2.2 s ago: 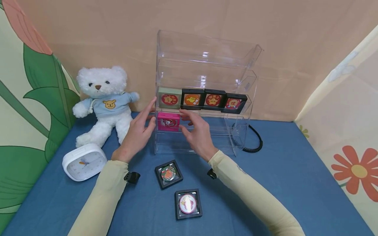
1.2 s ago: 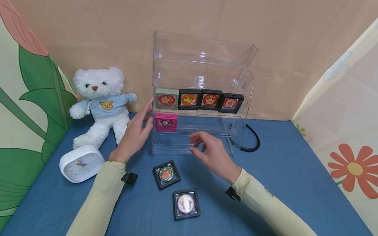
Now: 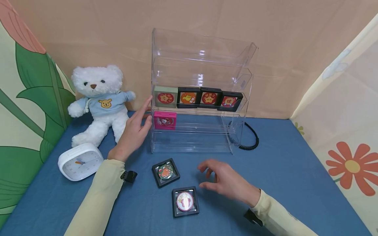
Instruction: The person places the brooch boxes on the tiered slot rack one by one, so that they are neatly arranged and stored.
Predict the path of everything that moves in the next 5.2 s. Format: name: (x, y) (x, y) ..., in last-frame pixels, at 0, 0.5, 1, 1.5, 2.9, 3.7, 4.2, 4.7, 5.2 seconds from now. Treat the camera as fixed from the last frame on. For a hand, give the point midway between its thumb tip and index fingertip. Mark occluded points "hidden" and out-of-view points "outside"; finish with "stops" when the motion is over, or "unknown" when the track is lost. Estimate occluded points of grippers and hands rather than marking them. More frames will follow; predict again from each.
black brooch box with red flower on white badge: (185, 201) (185, 201) (185, 201) (185, 201) (187, 207) (189, 196) (191, 190) (194, 177) (194, 166)
right hand: (196, 178) (194, 192) (189, 198) (189, 200) (192, 198) (196, 189) (198, 183) (203, 173) (202, 163)

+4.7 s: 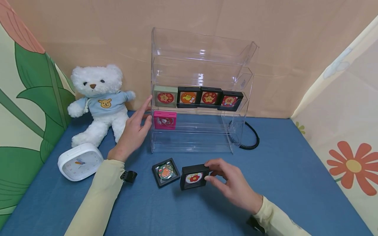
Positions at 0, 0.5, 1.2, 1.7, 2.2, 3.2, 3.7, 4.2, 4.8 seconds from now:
black brooch box with red flower on white badge: (194, 178) (194, 166) (196, 155) (192, 146) (190, 136) (189, 123) (189, 118) stops
right hand: (203, 173) (202, 163) (203, 152) (200, 144) (198, 134) (197, 121) (197, 116) (196, 115) (194, 116)

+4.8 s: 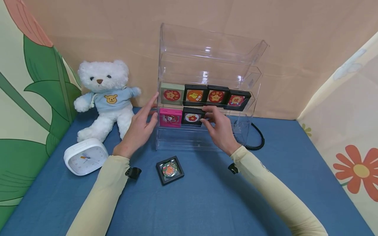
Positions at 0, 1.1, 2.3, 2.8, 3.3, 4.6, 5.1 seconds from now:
right hand: (199, 115) (201, 116) (186, 159) (183, 164) (177, 166) (177, 170) (178, 170)

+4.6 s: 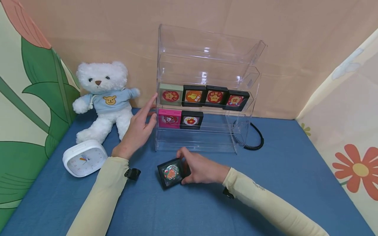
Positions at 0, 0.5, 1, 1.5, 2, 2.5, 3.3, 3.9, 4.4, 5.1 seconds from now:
black brooch box with orange and green badge: (171, 173) (171, 174) (172, 176) (177, 171) (187, 164) (200, 149) (212, 134) (216, 124) (216, 118) (212, 121)
right hand: (176, 170) (177, 170) (179, 169) (184, 166) (195, 160) (209, 147) (222, 134) (225, 124) (225, 117) (220, 119)

